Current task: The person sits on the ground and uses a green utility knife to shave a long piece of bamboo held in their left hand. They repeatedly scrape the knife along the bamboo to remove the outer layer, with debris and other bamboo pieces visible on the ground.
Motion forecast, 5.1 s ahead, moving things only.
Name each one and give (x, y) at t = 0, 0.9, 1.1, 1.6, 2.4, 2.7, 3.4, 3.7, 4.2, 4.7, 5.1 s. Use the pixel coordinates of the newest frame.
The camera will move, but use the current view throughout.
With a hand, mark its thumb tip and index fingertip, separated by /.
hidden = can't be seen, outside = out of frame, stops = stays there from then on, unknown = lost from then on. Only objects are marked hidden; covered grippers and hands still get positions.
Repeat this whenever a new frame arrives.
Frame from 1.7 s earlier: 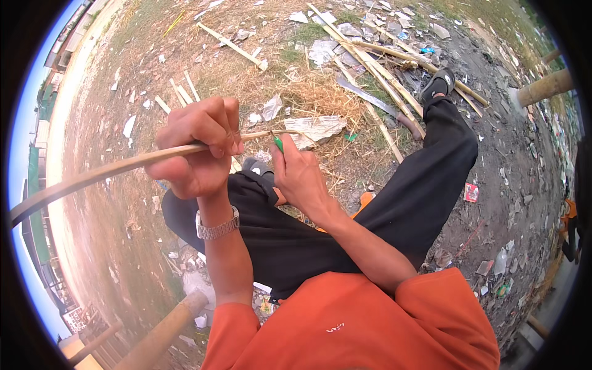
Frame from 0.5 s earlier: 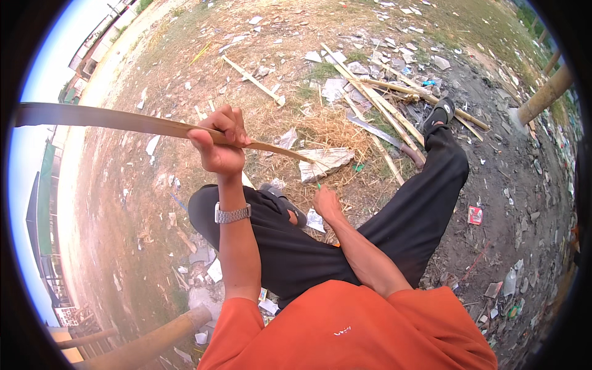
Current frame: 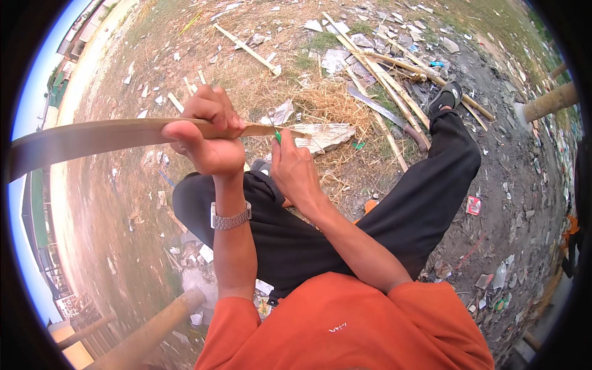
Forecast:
long bamboo strip: (199, 129) (208, 129) (210, 130) (191, 123) (211, 125) (196, 122) (199, 125) (207, 124) (209, 123) (203, 117) (198, 113)
green utility knife: (278, 137) (296, 141) (284, 138) (284, 139) (322, 145) (310, 132) (300, 140) (298, 139) (332, 154) (299, 136) (300, 135)
right hand: (276, 145)/(283, 145) (295, 145)/(301, 147) (287, 144)/(292, 145) (287, 146)/(293, 144) (325, 150)/(327, 149) (305, 135)/(310, 139) (297, 143)/(304, 145) (298, 146)/(304, 148) (333, 160)/(336, 160) (298, 141)/(302, 140) (307, 144)/(307, 141)

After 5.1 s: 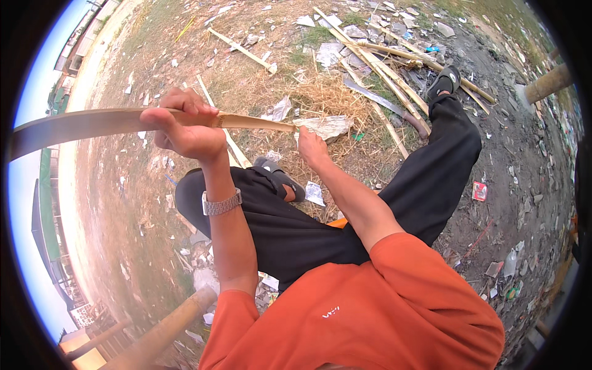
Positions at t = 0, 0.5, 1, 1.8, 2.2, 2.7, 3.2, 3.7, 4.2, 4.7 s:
long bamboo strip: (185, 118) (195, 118) (191, 135) (192, 140) (190, 133) (190, 137) (189, 130) (195, 132) (191, 130) (196, 129)
green utility knife: (298, 130) (352, 138) (275, 139) (276, 137) (291, 135) (271, 137) (296, 137) (289, 134) (310, 140) (330, 109)
left hand: (141, 120)/(191, 111) (150, 119)/(203, 114) (143, 158)/(206, 139) (146, 167)/(212, 138) (141, 157)/(205, 132) (144, 159)/(206, 137) (142, 150)/(203, 128) (146, 148)/(209, 130) (147, 149)/(208, 130) (150, 141)/(208, 128)
right hand: (304, 138)/(305, 135) (350, 145)/(355, 144) (277, 149)/(285, 148) (274, 143)/(282, 146) (287, 139)/(294, 140) (272, 144)/(279, 144) (295, 142)/(302, 143) (291, 142)/(296, 142) (312, 147)/(314, 144) (328, 114)/(334, 117)

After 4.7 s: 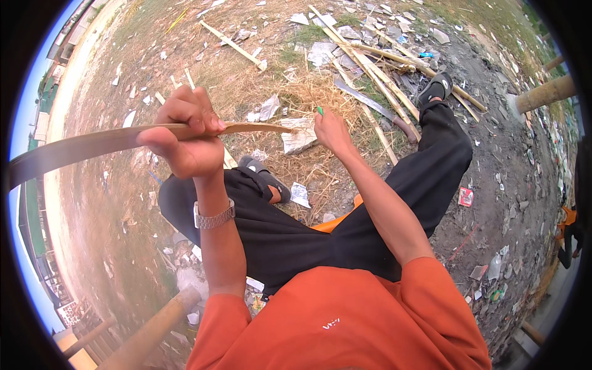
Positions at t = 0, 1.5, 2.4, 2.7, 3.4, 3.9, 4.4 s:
green utility knife: (320, 111) (263, 139) (266, 136) (265, 134) (265, 133) (268, 134) (269, 129)
right hand: (319, 115)/(324, 118) (262, 143)/(271, 142) (264, 141)/(271, 145) (267, 138)/(275, 146) (270, 140)/(276, 149) (264, 139)/(272, 147) (274, 138)/(278, 147)

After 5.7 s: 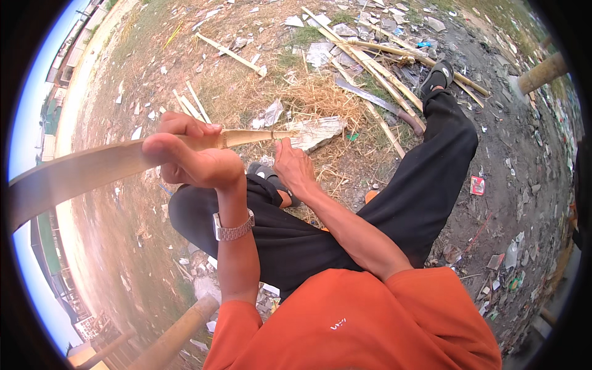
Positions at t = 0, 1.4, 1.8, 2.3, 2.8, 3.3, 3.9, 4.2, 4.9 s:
long bamboo strip: (192, 143) (174, 149) (179, 151) (182, 153) (182, 151) (187, 148) (177, 149) (191, 140) (187, 150)
green utility knife: (276, 141) (298, 128) (286, 139) (289, 145) (261, 136) (302, 151) (272, 143) (296, 130) (287, 141)
left hand: (140, 144)/(189, 133) (122, 162)/(181, 141) (131, 173)/(196, 147) (137, 182)/(200, 153) (134, 176)/(201, 148) (140, 176)/(206, 149) (131, 165)/(194, 143) (141, 160)/(207, 137) (139, 183)/(208, 154)
right hand: (278, 142)/(287, 147) (298, 128)/(303, 136) (288, 140)/(293, 148) (287, 146)/(293, 153) (264, 143)/(271, 149) (295, 152)/(301, 158) (283, 153)/(290, 157) (292, 133)/(297, 141) (287, 143)/(288, 157)

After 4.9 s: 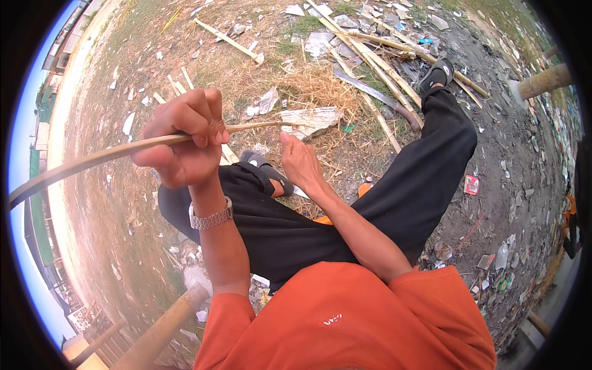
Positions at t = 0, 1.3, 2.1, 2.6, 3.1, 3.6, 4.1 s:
long bamboo strip: (179, 139) (187, 139) (167, 141) (165, 137) (170, 141) (180, 136) (181, 138)
green utility knife: (282, 132) (286, 129) (293, 127) (298, 128) (258, 121) (275, 136) (256, 134)
left hand: (127, 173)/(200, 143) (138, 171)/(212, 137) (119, 172)/(187, 143) (115, 156)/(181, 134) (123, 164)/(194, 139) (137, 155)/(203, 132) (133, 157)/(199, 131)
right hand: (282, 134)/(282, 149) (290, 130)/(290, 143) (294, 126)/(294, 135) (295, 127)/(306, 133) (268, 121)/(271, 144) (273, 139)/(279, 152) (260, 141)/(268, 155)

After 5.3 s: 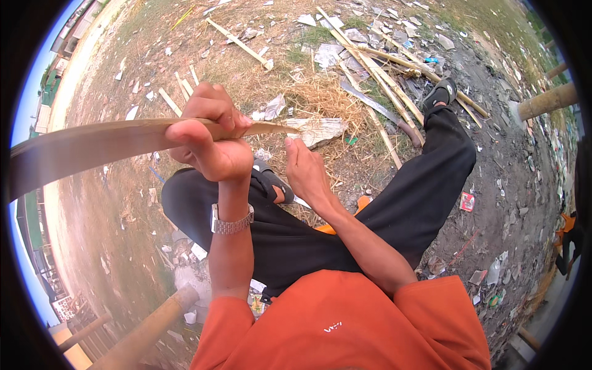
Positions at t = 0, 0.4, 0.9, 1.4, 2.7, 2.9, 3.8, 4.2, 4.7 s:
long bamboo strip: (213, 129) (200, 125) (202, 122) (205, 127) (199, 127) (207, 125) stops
green utility knife: (288, 138) (283, 131) (287, 136) (273, 133) (281, 136) (281, 133) (289, 133) (285, 131) (291, 131)
left hand: (160, 131)/(226, 119) (154, 132)/(215, 119) (156, 116)/(214, 114) (156, 120)/(213, 116) (149, 122)/(208, 118) (158, 118)/(215, 114) (159, 127)/(218, 117) (159, 125)/(218, 116) (160, 120)/(217, 114)
right hand: (289, 139)/(291, 151) (284, 134)/(285, 147) (285, 136)/(290, 148) (279, 136)/(282, 146) (284, 138)/(286, 148) (280, 137)/(282, 146) (291, 135)/(292, 144) (290, 134)/(290, 142) (291, 132)/(295, 135)

